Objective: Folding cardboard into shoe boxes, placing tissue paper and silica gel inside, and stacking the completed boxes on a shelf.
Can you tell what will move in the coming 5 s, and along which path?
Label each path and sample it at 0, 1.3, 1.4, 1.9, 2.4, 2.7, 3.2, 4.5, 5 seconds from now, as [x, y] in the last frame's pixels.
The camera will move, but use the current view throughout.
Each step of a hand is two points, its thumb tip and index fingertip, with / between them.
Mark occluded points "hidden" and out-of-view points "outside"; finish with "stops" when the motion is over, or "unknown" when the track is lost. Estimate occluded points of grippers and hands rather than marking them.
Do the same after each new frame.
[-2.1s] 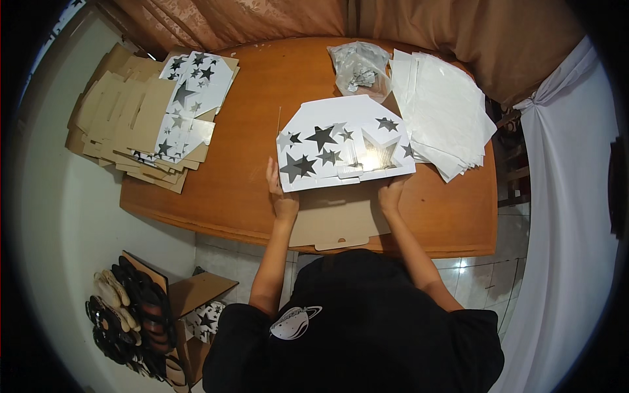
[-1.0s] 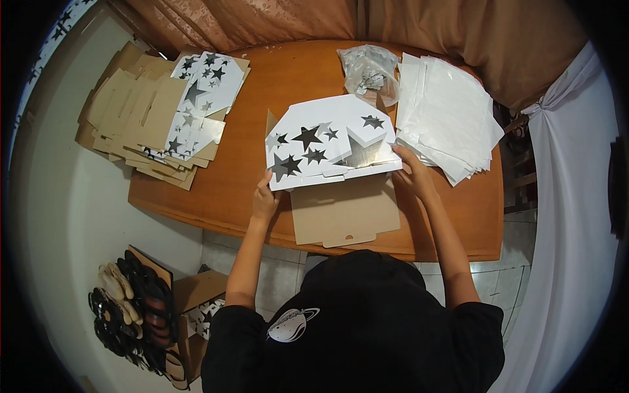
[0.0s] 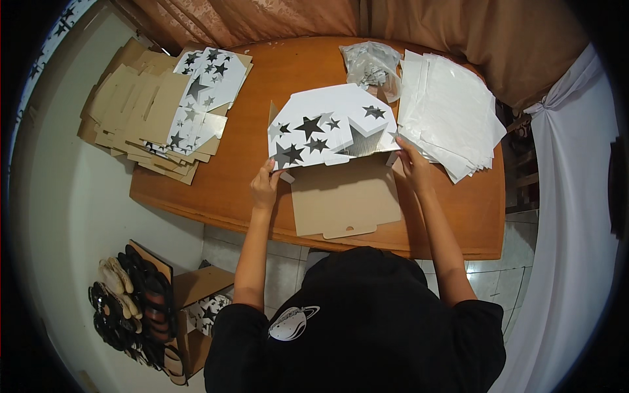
white star-patterned shoe box: [334, 152] [347, 173] [348, 180] [348, 171] [343, 169] [343, 167] [346, 175] stops
left hand: [280, 169]/[271, 163] [294, 207]/[283, 192] [300, 214]/[287, 193] [302, 197]/[284, 175] [315, 213]/[293, 186] [315, 209]/[300, 197] [331, 228]/[319, 201] [326, 212]/[314, 185] [349, 217]/[343, 172]
right hand: [398, 153]/[397, 139] [399, 187]/[405, 175] [400, 197]/[405, 180] [398, 190]/[404, 184] [388, 204]/[424, 167] [389, 189]/[391, 185] [385, 234]/[385, 212] [381, 172]/[373, 161] [402, 187]/[425, 161]

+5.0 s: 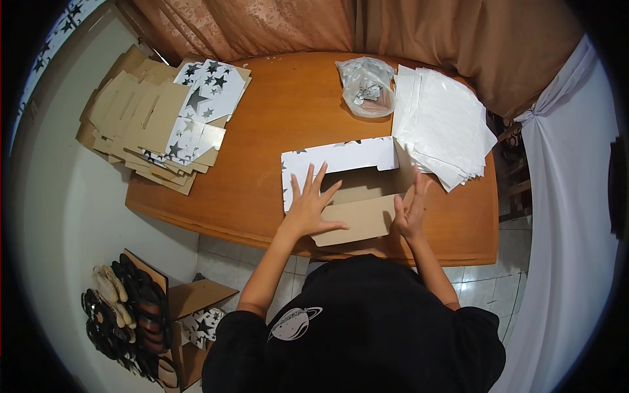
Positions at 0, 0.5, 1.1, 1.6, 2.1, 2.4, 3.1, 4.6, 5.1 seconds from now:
white star-patterned shoe box: [344, 185] [345, 185] [343, 184] [344, 182] [345, 180] [344, 180] [345, 179] [354, 160] [330, 141]
left hand: [346, 228]/[340, 184] [361, 223]/[349, 169] [354, 216]/[343, 172] [314, 237]/[293, 200] [330, 213]/[328, 193] [334, 213]/[330, 192] [325, 195]/[311, 172] [395, 175]/[403, 143] [307, 195]/[272, 151]
right hand: [397, 197]/[418, 172] [369, 214]/[374, 184] [382, 212]/[380, 186] [392, 208]/[391, 194] [357, 207]/[358, 181] [350, 208]/[352, 185] [352, 208]/[355, 184] [397, 203]/[424, 181] [365, 202]/[377, 145]

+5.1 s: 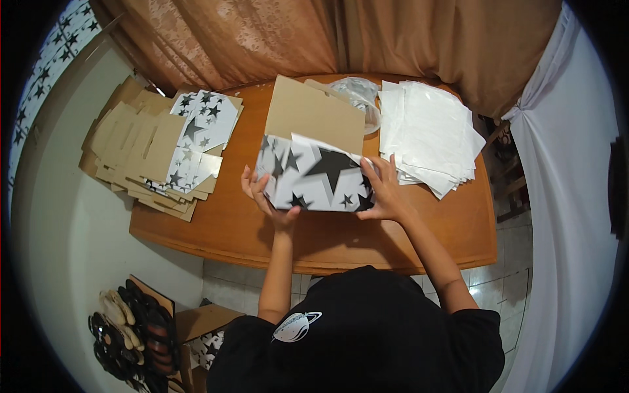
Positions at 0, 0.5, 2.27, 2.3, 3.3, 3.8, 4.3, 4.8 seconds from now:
white star-patterned shoe box: [314, 162] [328, 197] [321, 197] stops
white tissue paper sheet: [437, 132] [437, 132] [386, 143] [378, 144] [318, 179] [333, 203] [331, 212] [325, 196]
left hand: [298, 214]/[264, 176] [271, 186]/[276, 174] [367, 141]/[363, 113] [355, 142]/[351, 113] [326, 216]/[326, 192] [323, 245]/[344, 221] [328, 232]/[335, 209] [305, 202]/[306, 177]
right hand: [357, 217]/[362, 162] [359, 230]/[341, 232] [378, 231]/[374, 224] [372, 234]/[368, 228] [354, 196]/[342, 170] [363, 227]/[340, 207] [354, 216]/[337, 197] [358, 176]/[357, 151]

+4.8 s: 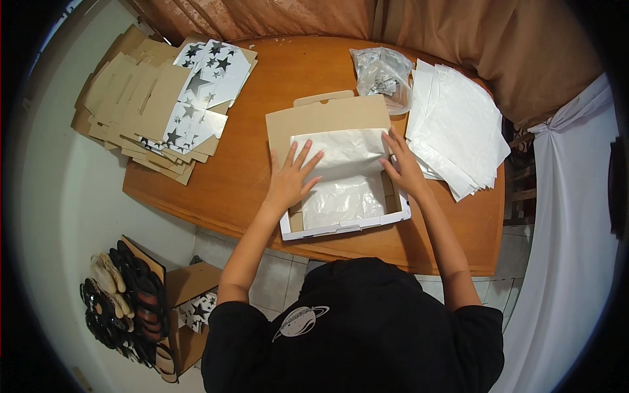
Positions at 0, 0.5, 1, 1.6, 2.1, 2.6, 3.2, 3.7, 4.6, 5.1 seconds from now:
white tissue paper sheet: [341, 179] [337, 178] [336, 183] [347, 184] [347, 184] [347, 184] [347, 184] [347, 184] [342, 192] [346, 201]
small silica gel packet: hidden hidden hidden hidden hidden hidden [385, 103] [343, 167] [327, 204] hidden
left hand: [317, 180]/[322, 154] [304, 173]/[306, 151] [312, 175]/[306, 152] [360, 129]/[359, 111] [380, 108]/[380, 103] [375, 108]/[377, 103] [376, 97]/[377, 86] [308, 133]/[302, 118] [295, 183]/[297, 171] [293, 209]/[300, 209]
right hand: [380, 162]/[384, 134] [380, 147]/[383, 142] [371, 176]/[364, 148] [399, 116]/[400, 103] [386, 107]/[383, 95] [384, 102]/[386, 100] [392, 94]/[393, 94] [355, 166]/[353, 154] [394, 174]/[387, 173] [406, 201]/[396, 202]

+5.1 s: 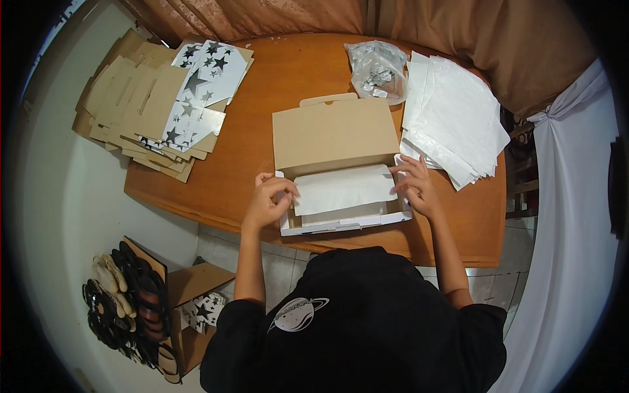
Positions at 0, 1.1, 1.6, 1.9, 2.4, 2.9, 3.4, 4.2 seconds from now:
white star-patterned shoe box: [342, 180] [339, 165] stops
white tissue paper sheet: [344, 193] [341, 177] hidden hidden hidden hidden hidden hidden
left hand: [291, 201]/[297, 201] [288, 160]/[267, 151] [242, 147]/[278, 157] [287, 178]/[288, 168] [314, 197]/[287, 167] [313, 196]/[291, 168] [316, 200]/[296, 171] [337, 201]/[337, 189]
right hand: [405, 191]/[395, 192] [381, 153]/[397, 133] [428, 131]/[395, 147] [391, 182]/[387, 164] [379, 194]/[383, 171] [380, 192]/[381, 174] [380, 192]/[385, 177] [350, 199]/[347, 187]

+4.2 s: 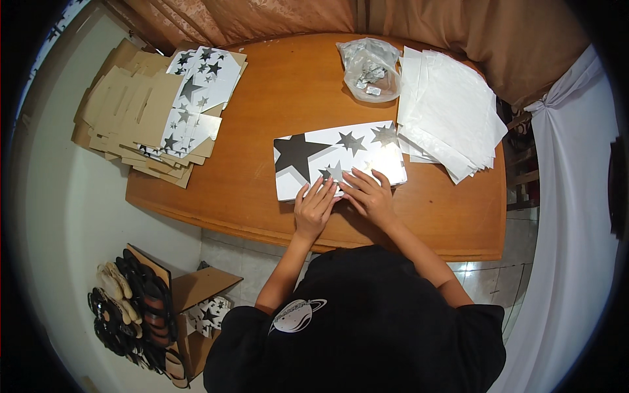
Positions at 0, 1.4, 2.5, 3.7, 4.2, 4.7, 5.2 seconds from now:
white star-patterned shoe box: [339, 161] [338, 158] [297, 188] hidden hidden hidden hidden
left hand: [335, 199]/[334, 187] [373, 193]/[381, 136] [310, 237]/[280, 124] unknown
right hand: [347, 197]/[344, 185] [402, 169]/[405, 152] [365, 142]/[302, 130] unknown

